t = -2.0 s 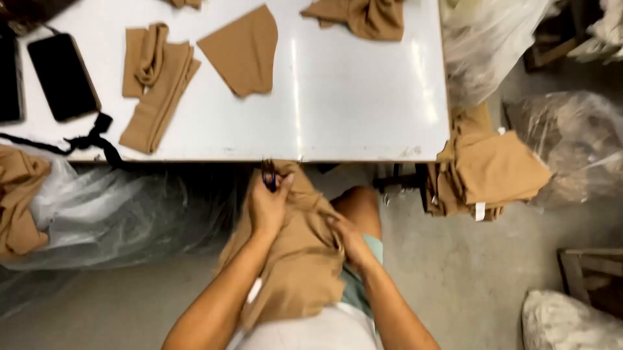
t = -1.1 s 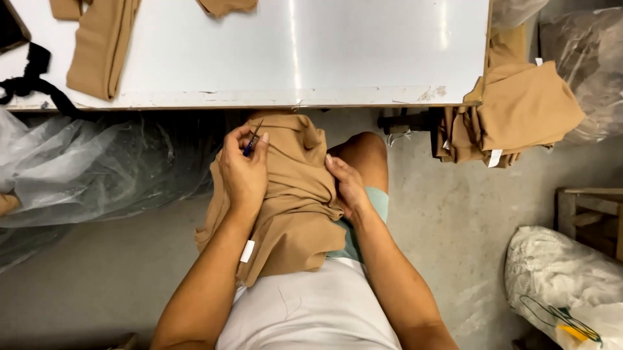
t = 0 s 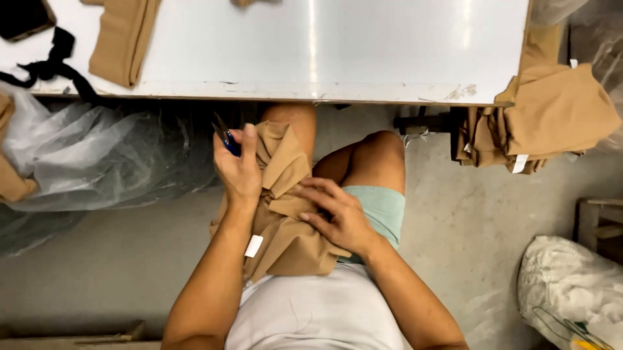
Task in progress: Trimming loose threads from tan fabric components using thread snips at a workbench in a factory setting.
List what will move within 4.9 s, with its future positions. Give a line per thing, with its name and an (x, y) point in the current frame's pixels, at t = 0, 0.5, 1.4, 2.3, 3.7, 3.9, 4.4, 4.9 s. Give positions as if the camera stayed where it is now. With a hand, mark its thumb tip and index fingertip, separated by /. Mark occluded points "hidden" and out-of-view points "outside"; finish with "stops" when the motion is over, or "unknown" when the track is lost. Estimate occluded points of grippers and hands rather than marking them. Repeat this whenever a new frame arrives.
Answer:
tan garment with white label: (282, 204) (286, 215) (287, 212) (293, 229) (292, 213) stops
blue thread snips: (226, 136) (226, 189) (231, 144) (285, 180) (304, 183) stops
left hand: (249, 125)/(242, 140) (253, 189)/(233, 200) (249, 150)/(236, 159) (297, 172)/(293, 156) (314, 180)/(307, 160) stops
right hand: (300, 215)/(295, 189) (327, 210)/(318, 196) (325, 169)/(324, 168) (299, 159)/(292, 154) (315, 168)/(310, 159) stops

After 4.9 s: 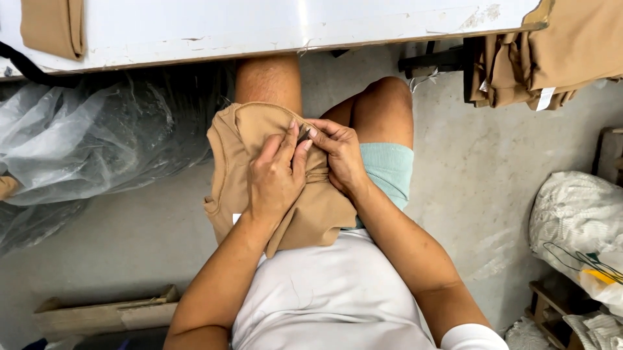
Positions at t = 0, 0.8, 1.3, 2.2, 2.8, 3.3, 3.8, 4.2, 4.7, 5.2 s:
tan garment with white label: (287, 182) (287, 182) (287, 182) (287, 181) (286, 181) (290, 182) (288, 184) (290, 189) (291, 193) (284, 194)
blue thread snips: (297, 147) (298, 146) (298, 144) (299, 144) (298, 143) (293, 147) (276, 154) (279, 158) (286, 154) (272, 147)
left hand: (307, 144)/(297, 122) (307, 145)/(298, 123) (307, 143)/(297, 122) (308, 144)/(297, 123) (309, 141)/(298, 121) (308, 141)/(297, 119) (299, 147)/(282, 128) (291, 142)/(288, 129) (277, 144)/(290, 135) (260, 144)/(273, 137)
right hand: (308, 128)/(302, 118) (307, 128)/(301, 119) (307, 128)/(301, 120) (309, 127)/(302, 119) (307, 130)/(302, 122) (304, 135)/(299, 125) (300, 135)/(298, 126) (293, 143)/(290, 137) (294, 147)/(291, 141) (287, 153)/(284, 146)

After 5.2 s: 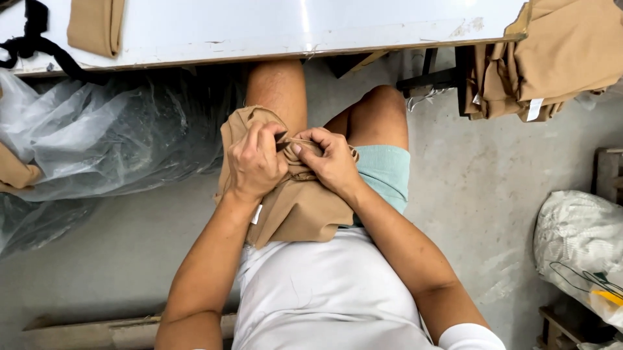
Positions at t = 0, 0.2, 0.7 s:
blue thread snips: (280, 142) (251, 134) (273, 161)
left hand: (269, 139)/(281, 133) (254, 124)/(256, 120) (301, 150)/(288, 132)

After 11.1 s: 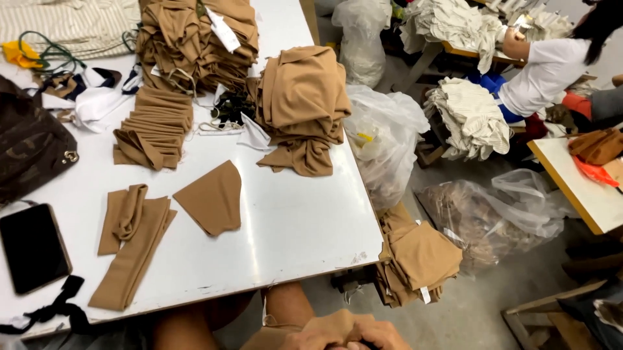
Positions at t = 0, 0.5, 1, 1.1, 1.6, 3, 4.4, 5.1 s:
tan garment with white label: (282, 336) (308, 341) (291, 337) (299, 338) (318, 347) outside outside outside
blue thread snips: hidden hidden hidden hidden (136, 329) outside (289, 349) outside
right hand: (345, 339)/(353, 347) (372, 344)/outside outside/(329, 335) outside/(338, 349) (368, 344)/outside outside (364, 335)/(363, 339) (325, 333)/(323, 330)

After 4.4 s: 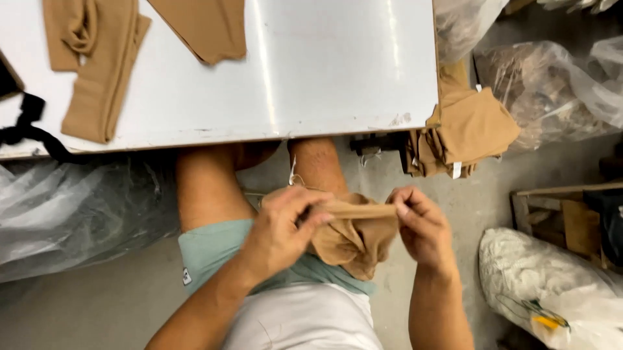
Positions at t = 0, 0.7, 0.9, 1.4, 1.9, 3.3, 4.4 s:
tan garment with white label: (341, 228) (322, 220) stops
blue thread snips: (305, 214) (333, 219) (339, 220) (337, 213) (337, 213) stops
left hand: (330, 217)/(332, 199) (340, 225)/(340, 196) (346, 226)/(340, 197) (348, 219)/(338, 194) stops
right hand: (394, 208)/(391, 212) (347, 199)/(344, 195) (347, 199)/(342, 195) (349, 198)/(340, 195) (348, 199)/(339, 196) (348, 200)/(339, 198) (340, 204)/(332, 202)

